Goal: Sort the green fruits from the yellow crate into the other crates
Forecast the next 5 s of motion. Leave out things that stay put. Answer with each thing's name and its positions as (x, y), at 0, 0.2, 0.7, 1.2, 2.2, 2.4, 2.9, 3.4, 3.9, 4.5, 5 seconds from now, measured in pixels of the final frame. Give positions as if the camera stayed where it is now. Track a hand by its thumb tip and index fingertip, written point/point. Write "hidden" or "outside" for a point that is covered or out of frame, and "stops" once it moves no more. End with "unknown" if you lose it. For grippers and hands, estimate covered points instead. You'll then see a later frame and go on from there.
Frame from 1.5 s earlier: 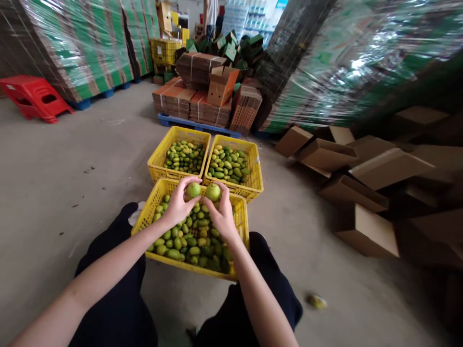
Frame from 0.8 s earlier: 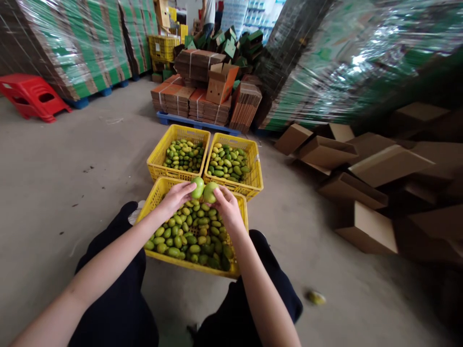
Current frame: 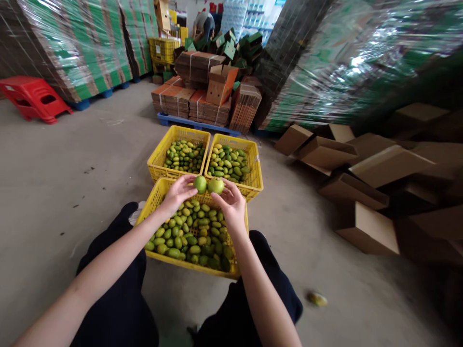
small green mango: (200, 184) (196, 184) (190, 190) (188, 194) (191, 193) (189, 191) (197, 191) (200, 188) (195, 197) (191, 194) (190, 194)
small green mango: (216, 187) (217, 188) (213, 199) (218, 203) (214, 197) (214, 197) (216, 190) (215, 188) (210, 194) (209, 198) (211, 203)
left hand: (198, 190)/(195, 179) (193, 182)/(197, 180) (190, 176)/(197, 184) (193, 183)/(194, 188) (188, 187)/(193, 189) (185, 185)/(191, 189) (205, 199)/(197, 183) (203, 196)/(201, 180) (205, 196)/(204, 191) (192, 179)/(200, 191) (195, 183)/(197, 193)
right hand: (213, 193)/(219, 181) (223, 189)/(219, 182) (215, 187)/(213, 195) (215, 188)/(218, 195) (217, 189)/(214, 192) (214, 189)/(215, 192) (210, 196)/(220, 181) (212, 195)/(218, 181) (206, 192)/(206, 192) (209, 190)/(207, 192) (207, 190)/(212, 195)

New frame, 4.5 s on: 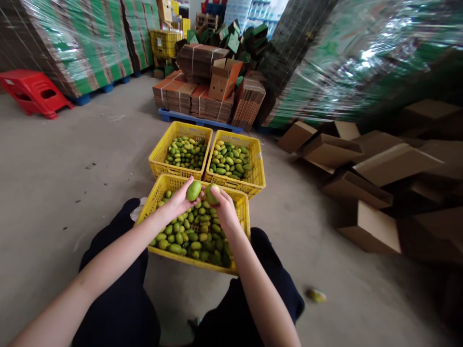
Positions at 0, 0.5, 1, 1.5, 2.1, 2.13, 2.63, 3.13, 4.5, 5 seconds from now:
small green mango: (193, 191) (193, 191) (187, 187) (195, 193) (198, 188) (197, 188) (202, 186) (194, 250) hidden hidden
small green mango: (212, 195) (213, 200) (216, 197) (218, 194) (218, 192) (218, 192) (221, 185) (211, 208) hidden hidden
left hand: (194, 176)/(203, 188) (198, 180)/(199, 190) (187, 179)/(193, 170) (193, 182)/(201, 175) (193, 183)/(199, 180) (194, 183)/(200, 181) (209, 193)/(205, 179) (210, 238)/(211, 233) (180, 219)/(178, 214) (181, 218)/(180, 212)
right hand: (212, 187)/(209, 189) (210, 187)/(215, 193) (227, 183)/(218, 183) (232, 184)/(219, 178) (223, 187)/(216, 184) (222, 187)/(215, 185) (214, 189)/(224, 177) (208, 209)/(208, 202) (226, 195)/(216, 181) unknown

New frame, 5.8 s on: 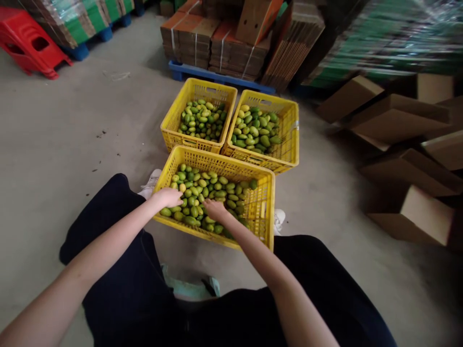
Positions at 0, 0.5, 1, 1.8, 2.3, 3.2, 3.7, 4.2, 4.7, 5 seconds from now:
small green mango: hidden hidden hidden hidden hidden (239, 169) (228, 162) (234, 167) (238, 165) (224, 166)
small green mango: hidden hidden hidden hidden (217, 199) (258, 174) (251, 173) (252, 171) (254, 174) (253, 177)
left hand: (182, 202)/(180, 199) (177, 217)/(180, 210) (183, 215)/(183, 209) (179, 216)/(181, 209) unknown
right hand: (203, 211)/(203, 209) (206, 218)/(203, 207) (194, 219)/(193, 208) (198, 217)/(200, 212) (216, 189)/(215, 195) (248, 177)/(254, 161) (242, 177)/(255, 171) (251, 174)/(253, 161) (250, 177)/(254, 164) (264, 172)/(257, 169)

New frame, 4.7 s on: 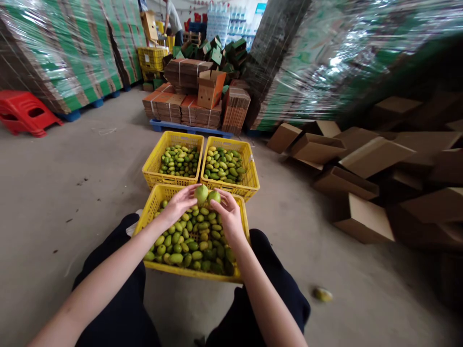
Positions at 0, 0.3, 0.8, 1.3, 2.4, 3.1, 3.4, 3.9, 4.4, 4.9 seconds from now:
small green mango: (202, 194) (193, 196) (192, 204) (190, 207) (191, 203) (187, 214) (191, 207) (187, 210) (191, 201) (192, 198)
small green mango: (214, 199) (214, 201) (210, 205) (206, 210) (213, 211) (208, 226) (212, 217) (215, 213) (214, 205) (213, 207)
left hand: (198, 200)/(200, 187) (191, 185)/(199, 190) (193, 192)/(200, 197) (189, 196)/(195, 202) (188, 196)/(193, 193) (196, 199)/(196, 218) (191, 190)/(196, 200) (190, 194)/(189, 202) (189, 193)/(189, 191) (189, 195)/(197, 193)
right hand: (211, 201)/(213, 191) (219, 196)/(216, 195) (203, 200)/(203, 199) (193, 211)/(198, 204) (215, 202)/(211, 207) (203, 209)/(199, 226) (214, 200)/(207, 212) (218, 201)/(214, 202) (216, 204)/(214, 201) (214, 199)/(206, 203)

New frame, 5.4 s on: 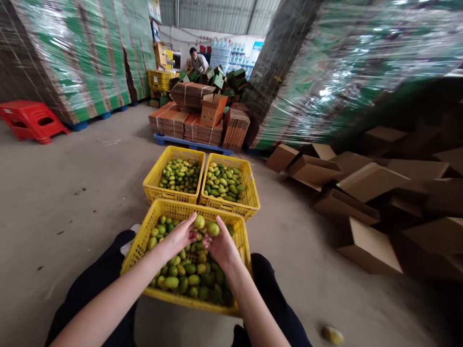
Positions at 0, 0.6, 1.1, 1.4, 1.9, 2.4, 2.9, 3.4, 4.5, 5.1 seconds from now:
small green mango: (199, 223) (200, 213) (201, 213) (192, 219) (195, 218) (191, 220) (191, 219) (196, 224) (197, 211) (186, 222)
small green mango: (213, 228) (216, 219) (216, 217) (214, 224) (212, 225) (216, 230) (209, 228) (212, 229) (211, 219) (221, 229)
left hand: (198, 214)/(201, 223) (203, 222)/(198, 205) (198, 216)/(199, 205) (197, 210)/(199, 213) (193, 207)/(199, 212) (194, 207)/(197, 222) (191, 211)/(198, 216) (198, 211)/(203, 222) (196, 207)/(194, 209) (187, 212)/(190, 207)
right hand: (214, 214)/(206, 227) (208, 224)/(220, 209) (211, 225)/(219, 210) (213, 220)/(210, 216) (217, 211)/(210, 216) (213, 216)/(211, 221) (209, 225)/(209, 221) (211, 219)/(206, 223) (213, 223)/(218, 214) (226, 217)/(221, 217)

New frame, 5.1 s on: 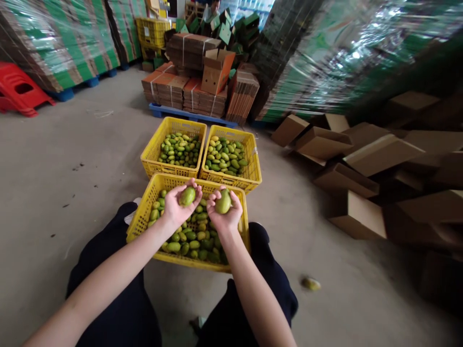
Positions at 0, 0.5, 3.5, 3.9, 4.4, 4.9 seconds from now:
small green mango: (223, 201) (214, 206) hidden hidden hidden hidden
left hand: (188, 186)/(191, 181) (183, 185)/(187, 180) (162, 238)/(162, 242) stops

